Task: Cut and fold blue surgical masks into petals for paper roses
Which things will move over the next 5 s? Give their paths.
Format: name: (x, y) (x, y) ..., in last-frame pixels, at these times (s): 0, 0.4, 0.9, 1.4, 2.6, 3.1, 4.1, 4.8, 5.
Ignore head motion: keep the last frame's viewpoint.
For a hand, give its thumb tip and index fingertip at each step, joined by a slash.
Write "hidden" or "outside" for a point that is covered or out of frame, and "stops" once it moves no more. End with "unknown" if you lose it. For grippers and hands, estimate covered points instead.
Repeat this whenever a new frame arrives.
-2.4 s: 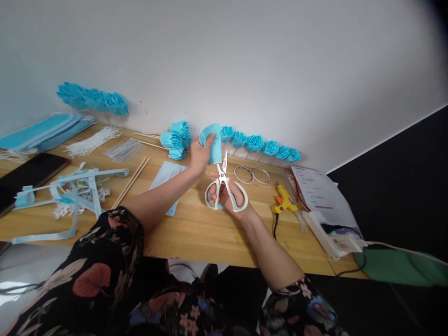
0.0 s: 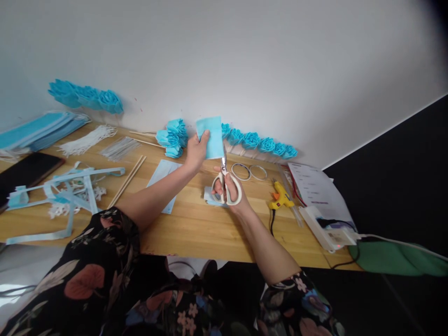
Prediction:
left hand: (209, 129)/(210, 134) (209, 129)/(210, 136) (216, 134)/(215, 142) (216, 135)/(214, 143) (218, 132)/(217, 136) (211, 127)/(209, 139) (206, 127)/(208, 136) (209, 130)/(205, 142) (212, 132)/(209, 144)
right hand: (226, 173)/(214, 169) (231, 173)/(212, 170) (235, 172)/(213, 170) (237, 172)/(216, 169) (233, 169)/(218, 167) (224, 174)/(214, 171) (227, 175)/(216, 165) stops

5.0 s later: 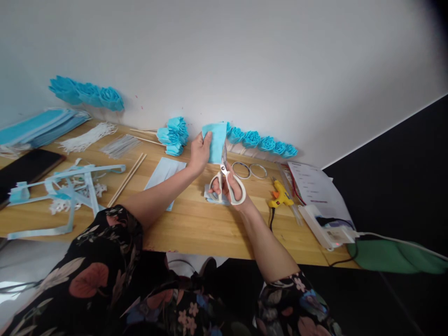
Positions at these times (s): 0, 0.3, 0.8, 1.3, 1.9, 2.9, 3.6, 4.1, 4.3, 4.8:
white-handled scissors: (224, 172) (225, 171) (227, 170) (228, 171) (229, 170) (229, 169) (234, 168) (225, 170) stops
left hand: (213, 130)/(210, 142) (210, 131)/(209, 141) (211, 132)/(211, 141) (210, 133)/(212, 142) (210, 133)/(212, 141) (210, 135)/(212, 141) (219, 132)/(218, 138) (207, 128)/(208, 139) stops
right hand: (229, 172)/(216, 164) (229, 171)/(216, 164) (232, 169)/(221, 169) (235, 168)/(222, 171) (237, 168)/(222, 171) (236, 168)/(220, 161) (231, 166)/(233, 152) (226, 171)/(220, 158) (229, 171)/(217, 166) (227, 172)/(215, 167)

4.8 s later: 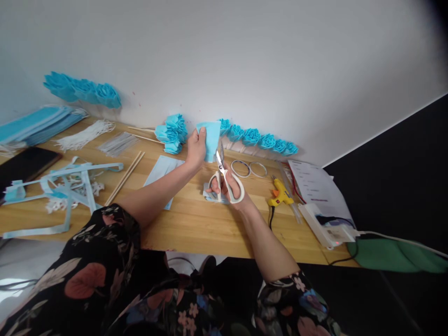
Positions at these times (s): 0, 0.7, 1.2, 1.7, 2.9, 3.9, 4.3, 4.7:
light blue mask fabric piece: (210, 140) (218, 148) (218, 149) (217, 149) (214, 147) stops
left hand: (205, 125)/(204, 137) (212, 135)/(212, 146) (211, 136)/(214, 146) (211, 136)/(214, 145) (217, 134)/(215, 139) (212, 131)/(213, 140) stops
right hand: (226, 170)/(214, 166) (231, 168)/(218, 165) (232, 168)/(220, 159) (231, 168)/(223, 154) (230, 167)/(216, 163) (229, 167)/(218, 158) stops

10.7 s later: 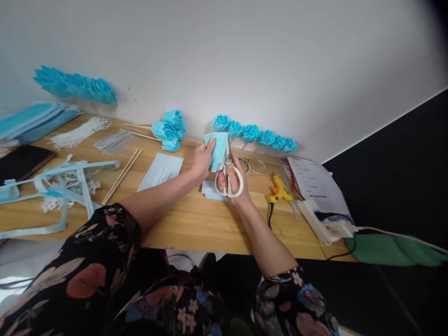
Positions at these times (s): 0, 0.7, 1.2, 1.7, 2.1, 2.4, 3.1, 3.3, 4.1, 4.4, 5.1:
light blue mask fabric piece: (218, 149) (217, 148) (213, 146) (209, 141) (207, 141) (208, 142) (213, 144) (214, 145) (217, 149) (220, 153) (224, 157)
left hand: (216, 136)/(216, 147) (215, 134)/(215, 140) (213, 132)/(212, 139) (208, 127)/(208, 138) (206, 125)/(206, 137) (206, 126)/(206, 138) (211, 128)/(211, 141) (213, 130)/(212, 142) (215, 135)/(215, 142) (218, 139)/(217, 148) (226, 145)/(225, 155)
right hand: (228, 164)/(228, 148) (232, 163)/(221, 153) (232, 163)/(215, 159) (234, 163)/(220, 159) (229, 165)/(215, 158) (227, 166)/(215, 154) (229, 164)/(216, 156) (232, 163)/(218, 156) (234, 162)/(219, 156) (236, 161)/(223, 157) (240, 160)/(227, 157)

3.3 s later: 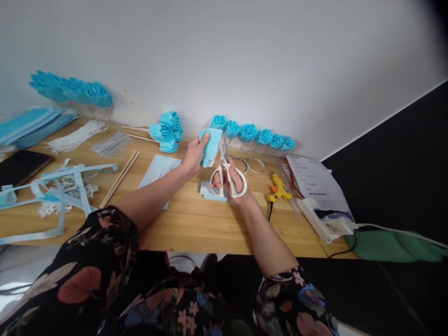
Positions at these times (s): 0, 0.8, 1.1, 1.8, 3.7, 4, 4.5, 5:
white-handled scissors: (224, 163) (225, 163) (228, 163) (233, 163) hidden (240, 172) (241, 178) (241, 178)
light blue mask fabric piece: (211, 146) (214, 149) (218, 153) (222, 157) (203, 143) (211, 148) (220, 164) (222, 165)
left hand: (210, 131)/(210, 142) (212, 135)/(212, 142) (216, 140)/(214, 148) (224, 145)/(223, 155) (201, 130)/(200, 138) (211, 135)/(209, 142) (229, 153)/(223, 158) (228, 155)/(221, 161)
right hand: (230, 163)/(216, 156) (232, 162)/(216, 156) (234, 161)/(220, 157) (237, 160)/(225, 157) unknown

